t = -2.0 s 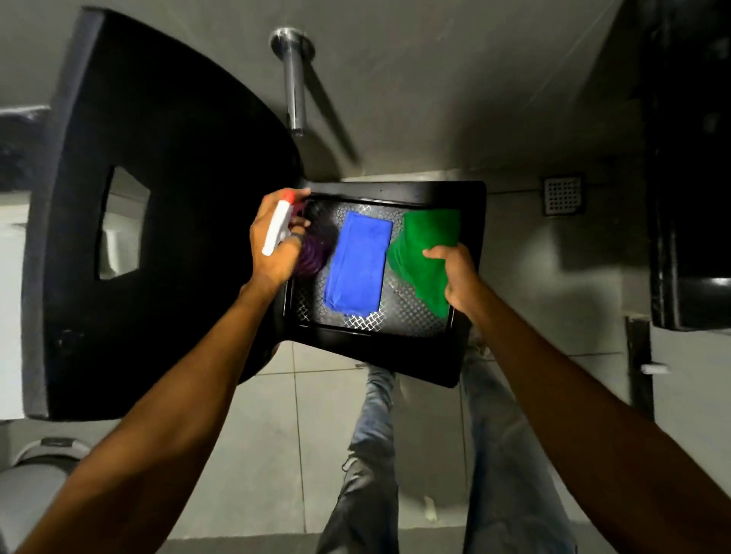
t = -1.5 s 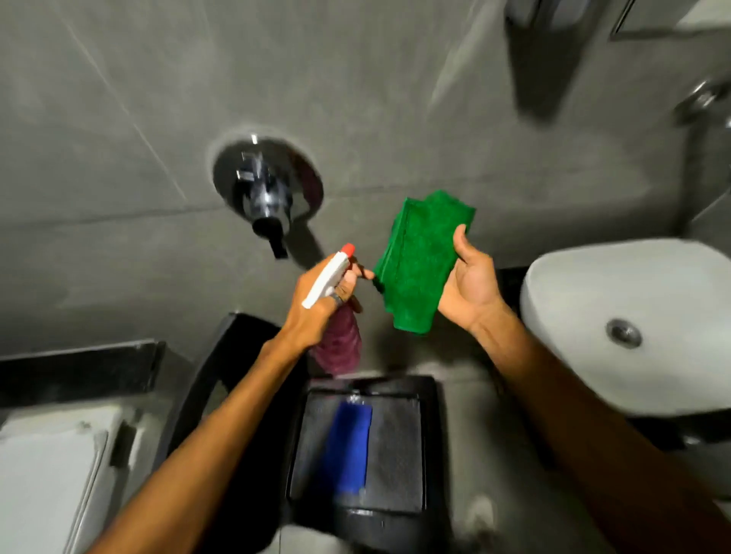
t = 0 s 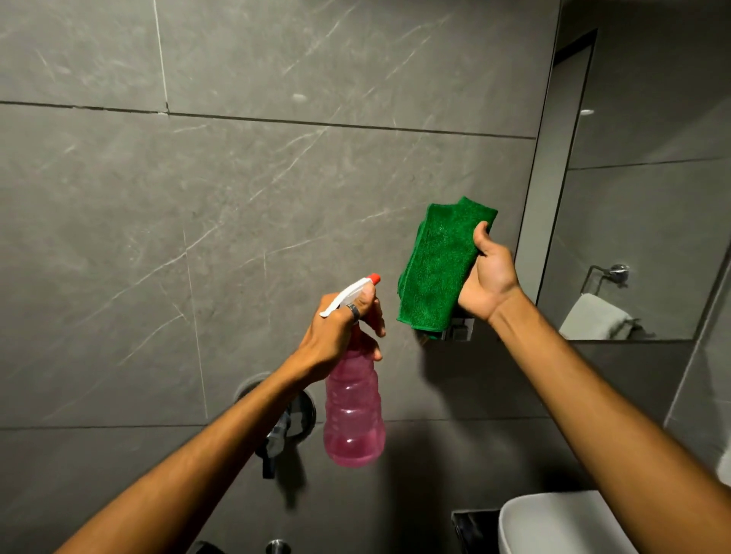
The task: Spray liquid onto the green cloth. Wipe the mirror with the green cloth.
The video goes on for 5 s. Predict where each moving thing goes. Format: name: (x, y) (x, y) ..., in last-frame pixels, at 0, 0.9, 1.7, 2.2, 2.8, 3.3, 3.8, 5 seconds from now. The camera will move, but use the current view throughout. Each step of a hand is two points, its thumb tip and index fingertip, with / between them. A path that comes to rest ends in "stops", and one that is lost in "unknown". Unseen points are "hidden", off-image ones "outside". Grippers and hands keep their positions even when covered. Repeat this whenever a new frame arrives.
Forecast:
pink spray bottle: (353, 394) outside outside stops
green cloth: (441, 265) (348, 515) (396, 523) (545, 369) (545, 295) (647, 286) (704, 279) (722, 157)
left hand: (373, 283)/(393, 289) outside outside (473, 310)/(469, 267) (524, 198)/(529, 157) (525, 199)/(532, 153) (524, 199)/(531, 153) (539, 108)/(548, 57)
right hand: (479, 223)/(435, 228) (378, 478)/(338, 484) (426, 485)/(393, 486) (565, 344)/(535, 338) (502, 306)/(520, 281) (623, 287)/(645, 272) (687, 270)/(709, 263) (696, 134)/(720, 119)

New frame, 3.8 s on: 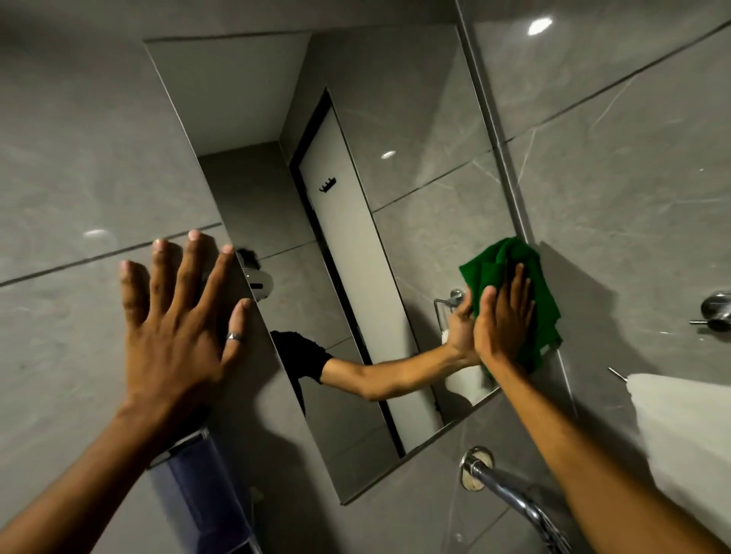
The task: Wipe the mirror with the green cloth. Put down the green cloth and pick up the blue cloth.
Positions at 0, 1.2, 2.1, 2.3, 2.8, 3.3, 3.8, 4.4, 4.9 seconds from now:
green cloth: (514, 297) (446, 168) (243, 102) (297, 77) (453, 74) (309, 135) (150, 451) outside outside
left hand: (246, 307)/(221, 245) (186, 186)/(159, 120) (182, 180)/(139, 118) (186, 186)/(137, 124) (191, 188)/(144, 128) (186, 193)/(166, 134) outside/(93, 328) outside unknown
right hand: (496, 290)/(512, 270) (413, 151)/(429, 129) (163, 89)/(167, 39) (232, 60)/(239, 16) (413, 29)/(441, 18) (266, 109)/(288, 90) (214, 327)/(171, 350) outside outside

